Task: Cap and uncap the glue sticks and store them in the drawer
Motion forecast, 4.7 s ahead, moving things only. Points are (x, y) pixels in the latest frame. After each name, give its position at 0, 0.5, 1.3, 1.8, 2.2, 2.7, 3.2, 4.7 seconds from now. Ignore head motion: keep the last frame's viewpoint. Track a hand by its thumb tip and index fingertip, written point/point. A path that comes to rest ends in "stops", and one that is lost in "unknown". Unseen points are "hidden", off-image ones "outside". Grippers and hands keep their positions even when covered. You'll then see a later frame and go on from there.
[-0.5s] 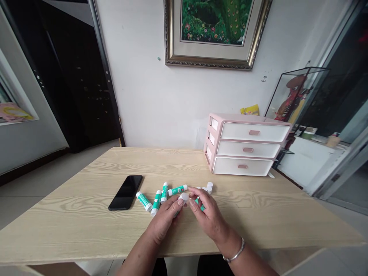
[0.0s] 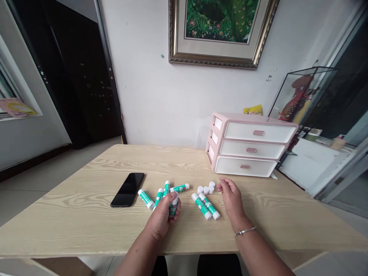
green and white glue stick: (173, 207) (171, 207) (184, 198) (191, 201) (189, 204) stops
white glue stick cap: (211, 189) (211, 189) (212, 189) (211, 188) (211, 189) (211, 189) (210, 183) (185, 186)
left hand: (174, 191)/(177, 209) (173, 193)/(174, 211) (185, 200)/(183, 194) (193, 205)/(190, 196) (181, 193)/(183, 190) (181, 193)/(184, 188) (185, 193)/(186, 186) (182, 185)/(186, 199)
right hand: (221, 179)/(219, 179) (218, 181)/(215, 182) (216, 188)/(212, 184) (212, 192)/(209, 184) (212, 191)/(209, 184) (210, 192)/(207, 187) (210, 184)/(209, 181) (206, 191)/(201, 190)

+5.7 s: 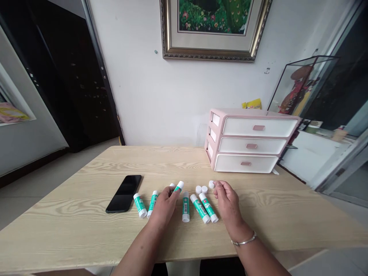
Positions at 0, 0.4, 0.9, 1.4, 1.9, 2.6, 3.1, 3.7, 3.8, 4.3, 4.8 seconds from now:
green and white glue stick: (177, 191) (177, 194) (183, 194) (186, 187) stops
green and white glue stick: (171, 187) (171, 187) (171, 187) (174, 187) (188, 181) (199, 178) (197, 181) (187, 180) (184, 182) (176, 187) (175, 186)
white glue stick cap: (212, 185) (212, 185) (212, 185) (212, 183) (208, 178) (199, 187) (197, 189) (183, 189) (178, 189) hidden hidden
left hand: (179, 188)/(178, 190) (180, 195)/(179, 189) (179, 195)/(180, 192) (169, 194)/(168, 192) (181, 190)/(180, 185) (191, 199)/(193, 192) (192, 201)/(194, 191) (182, 195)/(185, 199) (176, 189)/(181, 201) (170, 190)/(174, 207) (168, 187)/(172, 205)
right hand: (218, 182)/(213, 185) (218, 179)/(215, 180) (216, 177)/(213, 176) (212, 184)/(210, 180) (208, 180)/(206, 176) (203, 191)/(200, 185) (199, 195)/(196, 186) (206, 191)/(203, 187) (205, 191)/(203, 189) stops

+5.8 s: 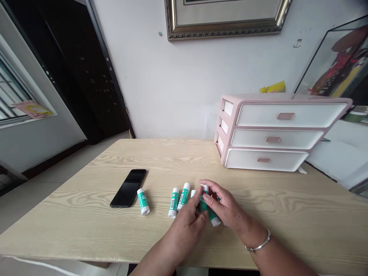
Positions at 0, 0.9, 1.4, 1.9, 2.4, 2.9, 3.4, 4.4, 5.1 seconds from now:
green and white glue stick: (204, 199) (214, 207) (217, 211) stops
green and white glue stick: (173, 202) (175, 200) (172, 198) (175, 191) (195, 192) (198, 194) (192, 196) hidden (182, 191)
white glue stick cap: hidden hidden (213, 188) (213, 186) (211, 180) (205, 187) (198, 192) hidden hidden
left hand: (210, 213)/(206, 187) (175, 202)/(174, 199) (173, 197)/(172, 199) (181, 190)/(179, 188) (200, 197)/(198, 193) (201, 201)/(202, 193) (196, 198)/(196, 202) unknown
right hand: (205, 195)/(200, 184) (205, 198)/(203, 191) (214, 187)/(211, 182) (213, 186)/(210, 181) (215, 182)/(210, 173) (210, 190)/(205, 181) (207, 200)/(203, 185) (213, 183)/(209, 181) (207, 191)/(199, 188)

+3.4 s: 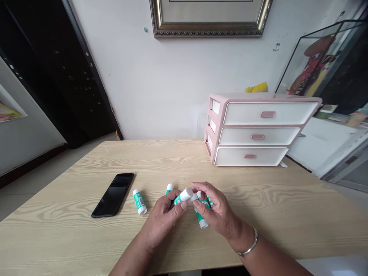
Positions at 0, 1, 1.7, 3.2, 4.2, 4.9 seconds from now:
green and white glue stick: (181, 199) hidden (172, 193) (176, 206) stops
green and white glue stick: (140, 202) (140, 202) (140, 202) (178, 193) (185, 200) (165, 207)
white glue stick cap: (196, 187) (196, 187) hidden (201, 181) (192, 192) hidden
right hand: (197, 201)/(192, 186) (202, 183)/(199, 181) (197, 191)/(189, 188) (203, 181)/(200, 176) (194, 196)/(190, 184) (203, 188)/(199, 183)

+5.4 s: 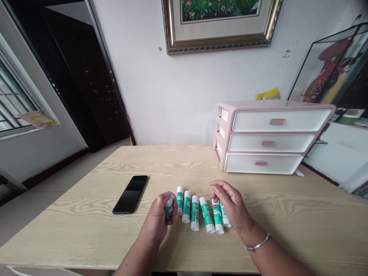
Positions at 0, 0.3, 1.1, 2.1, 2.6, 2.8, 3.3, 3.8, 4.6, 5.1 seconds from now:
green and white glue stick: (217, 216) (217, 216) (217, 216) (217, 216) (217, 216) (217, 216) (217, 216) (217, 216) (220, 205) (252, 149)
green and white glue stick: (168, 209) (165, 201) (176, 199) stops
green and white glue stick: (206, 215) (206, 215) (206, 215) (206, 215) (206, 215) (206, 215) (206, 215) (206, 215) (216, 209) (247, 151)
green and white glue stick: (225, 215) (225, 215) (225, 215) (225, 215) (225, 215) (225, 215) (225, 215) (221, 206) (223, 204) (255, 146)
white plastic drawer with pink handle: (262, 163) (262, 163) (262, 163) (262, 163) (260, 165) (263, 170) (274, 182) stops
left hand: (170, 193)/(174, 206) (166, 187)/(169, 203) (172, 195)/(171, 197) (171, 199)/(173, 204) (171, 199)/(173, 205) (170, 200)/(172, 205) (171, 200)/(173, 205) (172, 203)/(173, 206) (173, 204)/(174, 210) (173, 204)/(174, 212)
right hand: (216, 187)/(210, 186) (214, 186)/(211, 186) (232, 179)/(230, 177) (256, 162)/(255, 164) (257, 160)/(255, 162) (259, 162)/(258, 164) (270, 176)/(269, 181) (216, 211)/(222, 195) (224, 221)/(215, 197) (249, 163)/(246, 144)

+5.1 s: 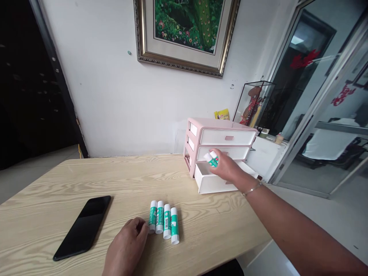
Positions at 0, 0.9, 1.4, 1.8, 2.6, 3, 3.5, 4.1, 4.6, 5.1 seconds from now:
green and white glue stick: (175, 225) (175, 225) (175, 225) (175, 225) (182, 217) (213, 163) hidden hidden hidden hidden
green and white glue stick: (160, 217) (160, 217) (160, 217) (160, 217) (160, 217) (160, 217) (160, 217) (160, 217) (156, 211) (180, 195)
green and white glue stick: (167, 222) (167, 222) (167, 222) (167, 222) (180, 219) (211, 164) (205, 171) hidden hidden hidden
green and white glue stick: (153, 216) (153, 216) (153, 216) (153, 216) (153, 216) (153, 216) (153, 216) (153, 216) (153, 212) (176, 199)
green and white glue stick: (212, 161) (207, 168) hidden hidden hidden hidden hidden hidden hidden hidden
left hand: (146, 223)/(147, 232) (145, 223)/(147, 232) (145, 224)/(147, 232) (145, 224)/(147, 233) (147, 224)/(147, 234) (147, 222)/(148, 233) (146, 222)/(147, 234) (145, 223)/(148, 223) (147, 226)/(154, 228) (148, 226)/(151, 234)
right hand: (213, 170)/(210, 154) (206, 165)/(209, 161) unknown

